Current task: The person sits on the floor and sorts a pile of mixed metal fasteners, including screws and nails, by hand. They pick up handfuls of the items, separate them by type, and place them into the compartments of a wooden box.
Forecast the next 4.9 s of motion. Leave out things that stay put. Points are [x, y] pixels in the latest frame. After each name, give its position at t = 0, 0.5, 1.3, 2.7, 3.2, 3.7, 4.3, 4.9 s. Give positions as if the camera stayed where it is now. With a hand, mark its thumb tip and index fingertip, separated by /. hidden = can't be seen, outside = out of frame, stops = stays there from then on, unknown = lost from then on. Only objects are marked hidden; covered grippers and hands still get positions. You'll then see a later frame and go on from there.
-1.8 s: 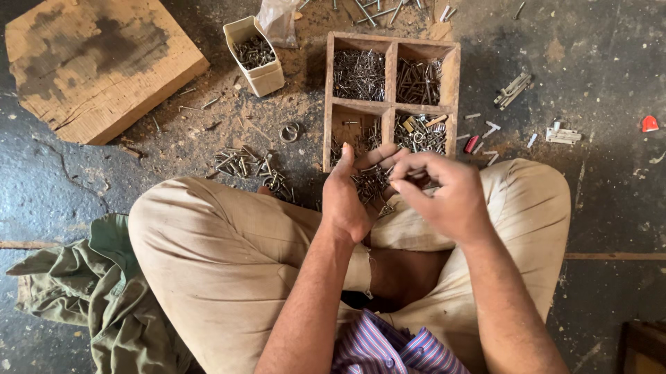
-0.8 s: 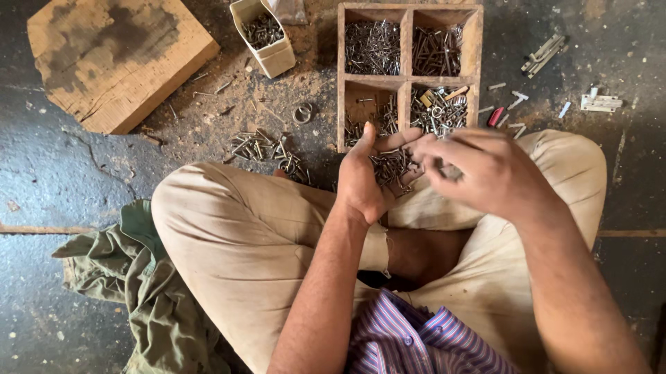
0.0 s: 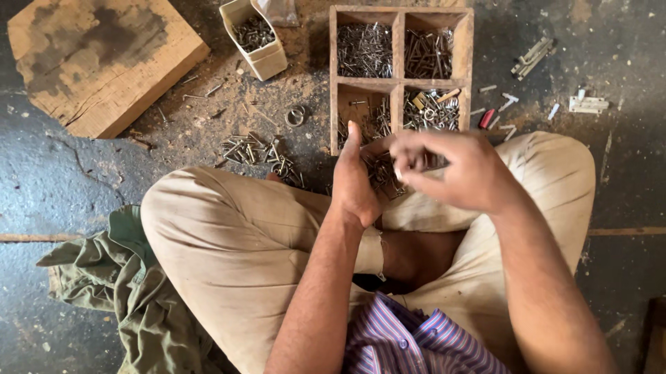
handful of mixed nails and screws: [382, 173] [381, 175] [375, 166] hidden [371, 156] [371, 159] [371, 162] [373, 167]
left hand: [349, 124]/[400, 137] [350, 124]/[403, 134] [339, 125]/[403, 128] [328, 123]/[400, 123] [321, 121]/[389, 118] [325, 124]/[392, 119] [328, 126]/[398, 125] [333, 126]/[397, 128]
right hand: [399, 171]/[393, 149] [391, 168]/[389, 151] [394, 179]/[394, 165] [366, 170]/[350, 150] [396, 158]/[391, 136] [384, 189]/[391, 163] [385, 179]/[380, 168] [389, 172]/[386, 161]

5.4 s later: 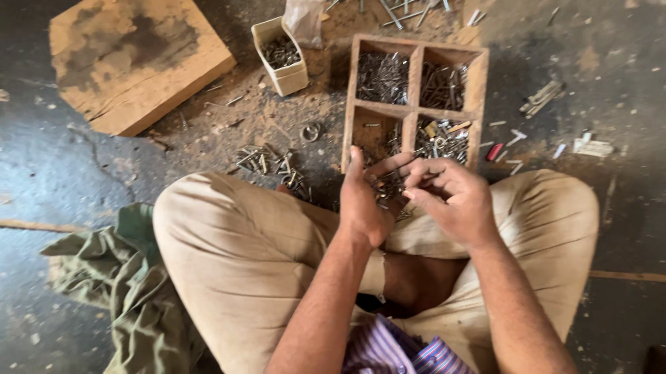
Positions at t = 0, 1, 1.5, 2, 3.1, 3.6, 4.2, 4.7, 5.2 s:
handful of mixed nails and screws: [389, 187] [392, 187] [393, 191] [397, 187] [399, 178] [401, 189] [411, 185] [409, 182] [406, 189]
left hand: [350, 149]/[408, 154] [356, 150]/[423, 156] [356, 151]/[420, 159] [353, 148]/[420, 156] [348, 151]/[419, 144] [355, 152]/[423, 151] [362, 151]/[430, 155] stops
right hand: [411, 194]/[416, 171] [406, 197]/[412, 180] [405, 203]/[406, 185] [441, 168]/[447, 161] [416, 197]/[424, 178] [427, 197]/[417, 183] [432, 198]/[434, 175] [408, 203]/[409, 187] [409, 208]/[405, 189]

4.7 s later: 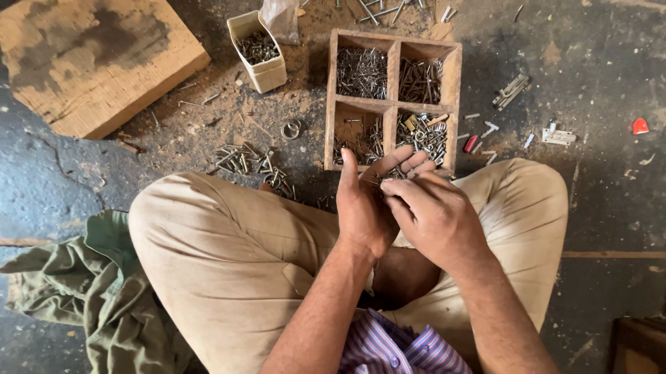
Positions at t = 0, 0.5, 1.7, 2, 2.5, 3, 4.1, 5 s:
handful of mixed nails and screws: [389, 179] [386, 186] [381, 187] [378, 186] [382, 190] [382, 197] [392, 192] [392, 191]
left hand: [338, 152]/[411, 149] [339, 155]/[409, 153] [327, 154]/[400, 151] [316, 156]/[397, 145] [338, 155]/[398, 155] [356, 162]/[399, 162] [374, 157]/[422, 147] [375, 155]/[425, 145]
right hand: [389, 199]/[390, 184] [390, 204]/[386, 186] [420, 212]/[422, 194] [436, 234]/[434, 211] [476, 213]/[481, 202] [482, 179]/[481, 171] [412, 184]/[409, 170] [413, 192]/[413, 181]

